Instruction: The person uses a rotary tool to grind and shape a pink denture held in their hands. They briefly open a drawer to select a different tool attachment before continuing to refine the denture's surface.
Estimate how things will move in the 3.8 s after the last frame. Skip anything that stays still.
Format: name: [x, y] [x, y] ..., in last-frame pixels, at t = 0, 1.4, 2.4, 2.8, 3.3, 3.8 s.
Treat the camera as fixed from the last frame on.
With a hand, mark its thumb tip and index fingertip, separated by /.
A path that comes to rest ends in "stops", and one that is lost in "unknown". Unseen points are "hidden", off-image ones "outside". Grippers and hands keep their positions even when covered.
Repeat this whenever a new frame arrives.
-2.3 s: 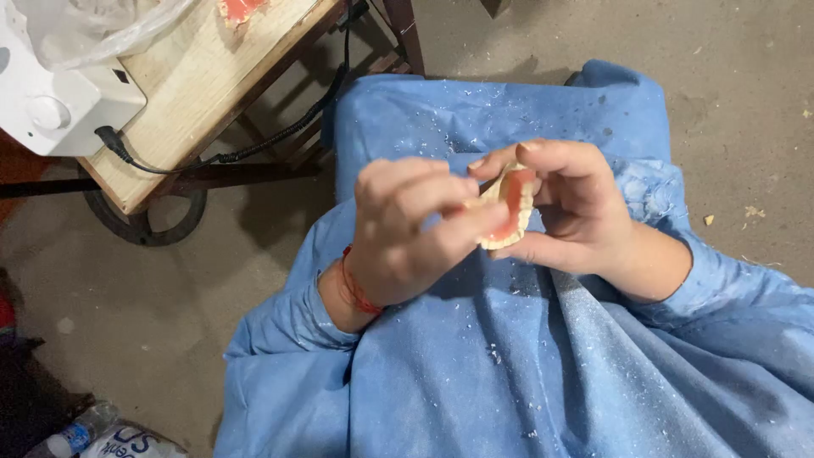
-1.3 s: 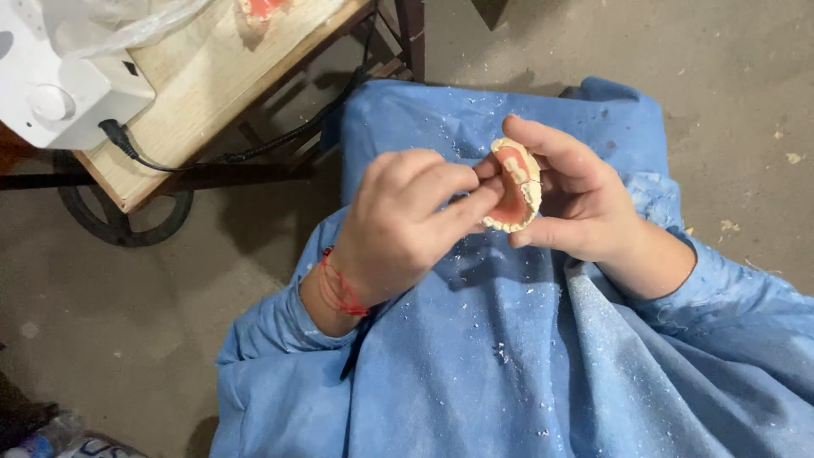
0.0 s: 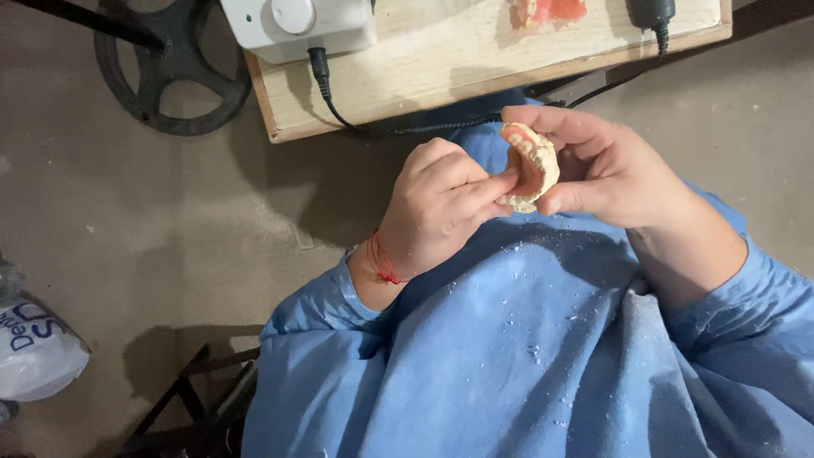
pink partial denture: [527, 168] hidden [651, 263] [707, 311] [722, 330] [719, 330]
cream plaster dental cast: [542, 173] [448, 38] stops
corded rotary tool with purple bit: [650, 11] outside [763, 232] [735, 302] [732, 305] [726, 305]
left hand: [518, 193]/[513, 178] [369, 31]/[390, 14] [664, 291]/[705, 220] [701, 345]/[745, 257] [712, 356]/[770, 283] [706, 362]/[766, 278]
right hand: [545, 210]/[511, 115] outside [677, 240]/[690, 241] [707, 318]/[691, 287] [722, 333]/[682, 291] [720, 326]/[682, 291]

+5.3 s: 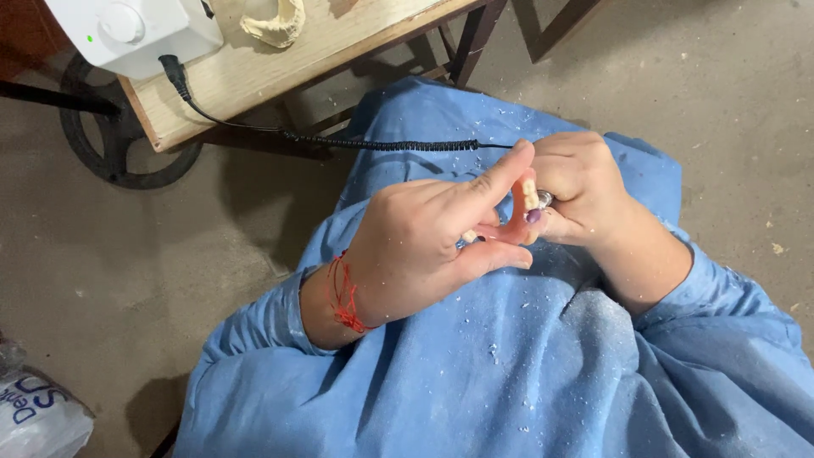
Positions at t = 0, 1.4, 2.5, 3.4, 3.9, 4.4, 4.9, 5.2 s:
pink partial denture: [519, 221] [496, 211] [479, 202] [474, 200] [501, 188] [511, 203] [514, 186] [526, 195]
corded rotary tool with purple bit: [544, 200] [542, 191] [539, 194] [540, 190] [565, 174] [584, 178] [550, 173] [536, 207]
left hand: [535, 254]/[526, 157] [521, 245]/[511, 154] [484, 226]/[495, 151] [484, 222]/[491, 152] [515, 238]/[505, 138] [528, 226]/[512, 158] [523, 244]/[479, 152] [532, 259]/[489, 157]
right hand: [526, 227]/[536, 199] [520, 220]/[537, 195] [495, 205]/[559, 200] [492, 196]/[568, 196] [518, 171]/[531, 177] [515, 170]/[528, 177] [537, 198]/[533, 181] [527, 226]/[486, 199]

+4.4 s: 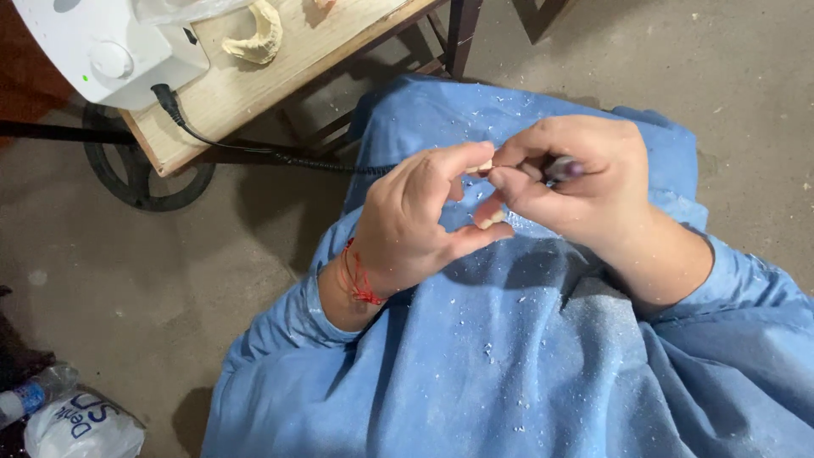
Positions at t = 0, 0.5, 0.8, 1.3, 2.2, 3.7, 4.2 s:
pink partial denture: [490, 201] [485, 185] [500, 192] [503, 195] [508, 202] [461, 165] [466, 160]
corded rotary tool with purple bit: [561, 169] [530, 165] [517, 202] [521, 204] [522, 215] [522, 185] [524, 184]
left hand: [513, 222]/[484, 156] [504, 242]/[442, 155] [516, 256]/[455, 159] [523, 253]/[466, 161] [522, 262]/[475, 167] [503, 208]/[491, 163] [512, 211]/[496, 159]
right hand: [490, 167]/[504, 173] [516, 194]/[517, 175] [507, 223]/[468, 198] [505, 221]/[479, 185] [513, 231]/[478, 187] [486, 203]/[511, 185] [482, 197]/[518, 176]

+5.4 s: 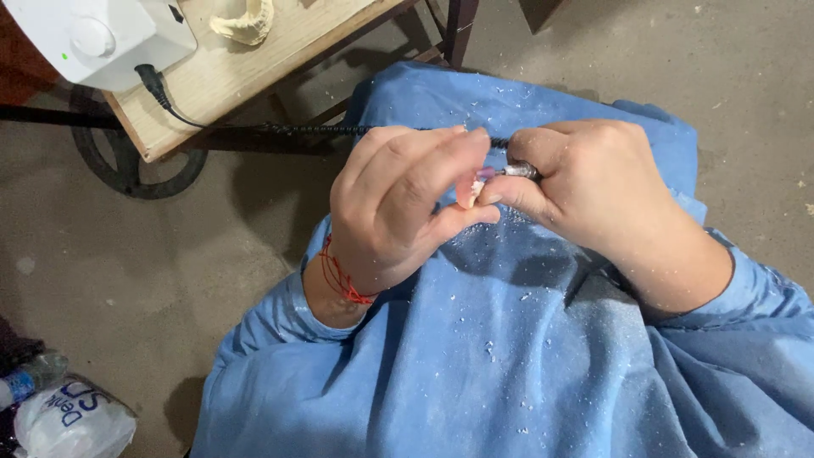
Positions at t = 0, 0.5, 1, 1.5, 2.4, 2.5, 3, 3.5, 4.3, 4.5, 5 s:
pink partial denture: [468, 186] [467, 169] [472, 168] [468, 192] [469, 208] [470, 212] [468, 218] [471, 230] [468, 223] [465, 220] [461, 217]
corded rotary tool with purple bit: [524, 170] [517, 167] [564, 139] [524, 177] [517, 194] [519, 190] [505, 189] [506, 202] [521, 207] [518, 201] [521, 212]
left hand: [506, 207]/[476, 145] [504, 197]/[461, 141] [487, 224]/[438, 113] [504, 223]/[470, 153] [494, 253]/[507, 161] [491, 241]/[515, 167] [509, 273]/[502, 164] [512, 295]/[511, 184] [511, 279]/[510, 169] [497, 281]/[513, 154] [502, 280]/[512, 157]
right hand: [481, 192]/[533, 173] [478, 187]/[531, 182] [523, 149]/[544, 141] [502, 198]/[530, 184] [495, 225]/[505, 195] [493, 227]/[498, 191] [500, 222]/[479, 184] [500, 238]/[493, 225] [504, 239]/[518, 200] [507, 248]/[508, 193] [503, 243]/[517, 199]

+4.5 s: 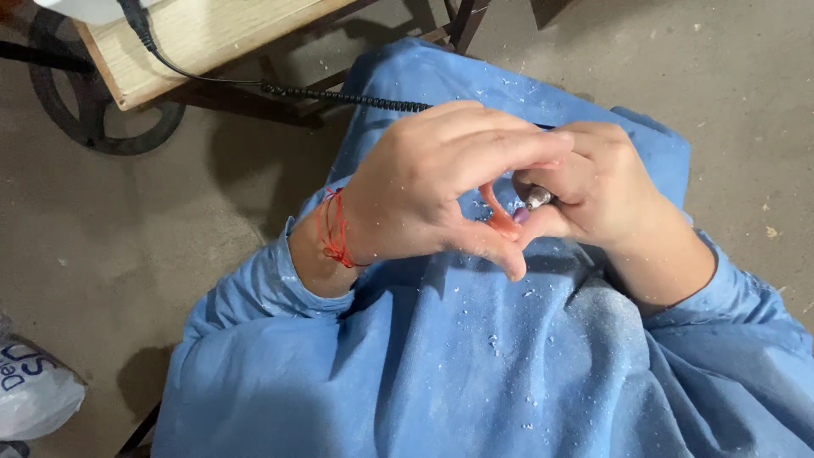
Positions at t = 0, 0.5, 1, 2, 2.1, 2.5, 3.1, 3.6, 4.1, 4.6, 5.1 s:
pink partial denture: [497, 211] [493, 208] [497, 219] [494, 211] [490, 206] [495, 210] [505, 205] [506, 190] [509, 160] [514, 176] [519, 177]
corded rotary tool with purple bit: [538, 197] [543, 209] [527, 196] [530, 190] [532, 192] [524, 188] [547, 205] [576, 190] [598, 199] [581, 186] [561, 183]
left hand: [526, 278]/[558, 146] [530, 277]/[557, 149] [535, 278]/[553, 177] [533, 266]/[546, 163] [526, 269]/[539, 162] [528, 267]/[551, 162] [530, 277]/[566, 151] [571, 194]/[560, 113] [528, 217]/[540, 101] [523, 220]/[537, 133] [528, 221]/[537, 138]
right hand: [523, 244]/[527, 188] [523, 239]/[537, 194] [515, 244]/[516, 198] [511, 232]/[538, 182] [509, 230]/[534, 184] [505, 234]/[510, 190] [532, 231]/[543, 194] [522, 185]/[508, 188] [541, 201]/[526, 199] [541, 216]/[565, 185] [524, 213]/[572, 180]

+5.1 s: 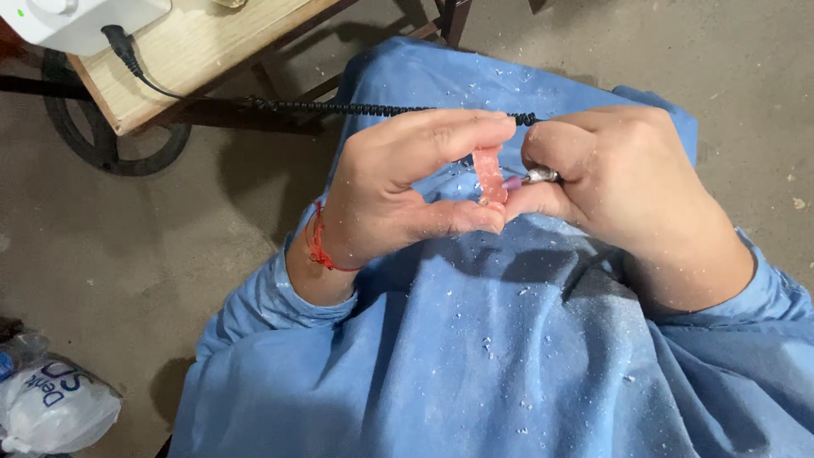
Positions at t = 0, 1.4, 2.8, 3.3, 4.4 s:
pink partial denture: [488, 176] [495, 177] [489, 162] [493, 155] [497, 181]
left hand: [501, 220]/[503, 135] [505, 214]/[514, 137] [491, 199]/[504, 120] [502, 189]/[506, 119] [496, 177]/[491, 150]
right hand: [504, 209]/[555, 172] [504, 210]/[530, 173] [502, 210]/[555, 162] [502, 198]/[568, 169] [514, 199]/[525, 169]

